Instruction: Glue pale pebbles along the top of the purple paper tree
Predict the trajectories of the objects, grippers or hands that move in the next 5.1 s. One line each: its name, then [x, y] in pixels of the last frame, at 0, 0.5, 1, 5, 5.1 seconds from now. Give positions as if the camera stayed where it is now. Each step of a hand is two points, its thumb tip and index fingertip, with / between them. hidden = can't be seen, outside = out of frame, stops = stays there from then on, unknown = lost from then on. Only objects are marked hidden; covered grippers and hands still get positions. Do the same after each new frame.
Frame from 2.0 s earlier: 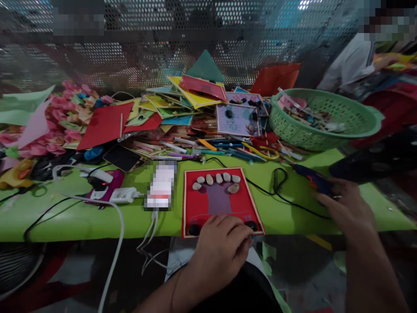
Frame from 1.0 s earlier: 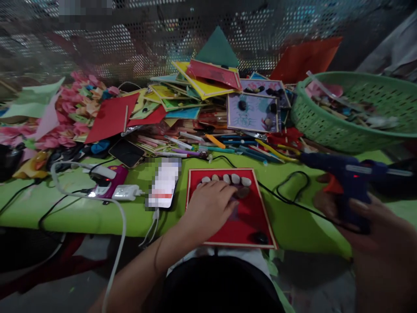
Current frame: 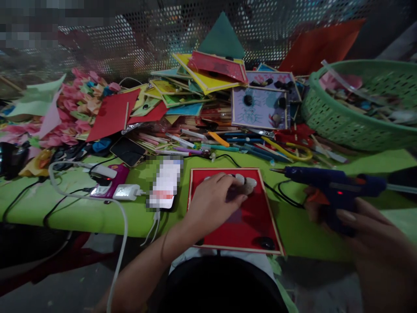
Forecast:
blue hot glue gun: [336, 187] [326, 195] [310, 203] [354, 197] [355, 197]
tan oval pebble: [240, 190] [235, 178] [231, 181] [251, 190] [251, 191]
left hand: [244, 196]/[241, 189] [233, 176]/[237, 180] [230, 179]/[231, 181] [240, 197]/[245, 194] [240, 198]/[245, 193]
right hand: [332, 209]/[316, 197] [318, 216]/[298, 204] [298, 224]/[289, 220] [328, 210]/[321, 204] unknown

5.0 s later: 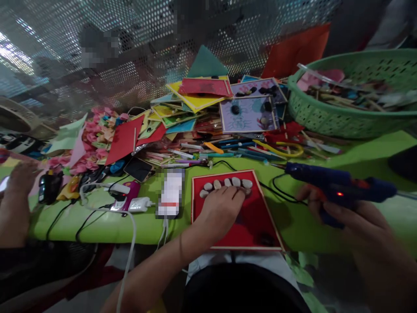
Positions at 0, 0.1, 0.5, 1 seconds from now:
left hand: [238, 199]/[243, 195] [239, 199]/[243, 195] [242, 200]/[244, 196] [244, 209]/[250, 195]

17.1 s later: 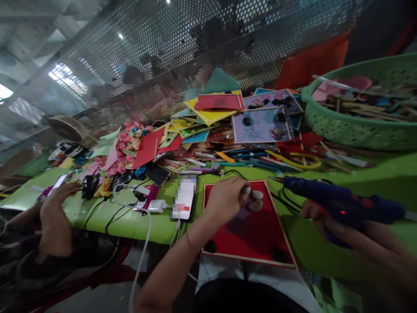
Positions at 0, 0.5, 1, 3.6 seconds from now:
small whitish pebble: [248, 190] [248, 192] [247, 191] [238, 192]
left hand: [247, 194]/[250, 190] [248, 196]/[250, 192] [250, 198]/[253, 186] [227, 186]/[229, 174]

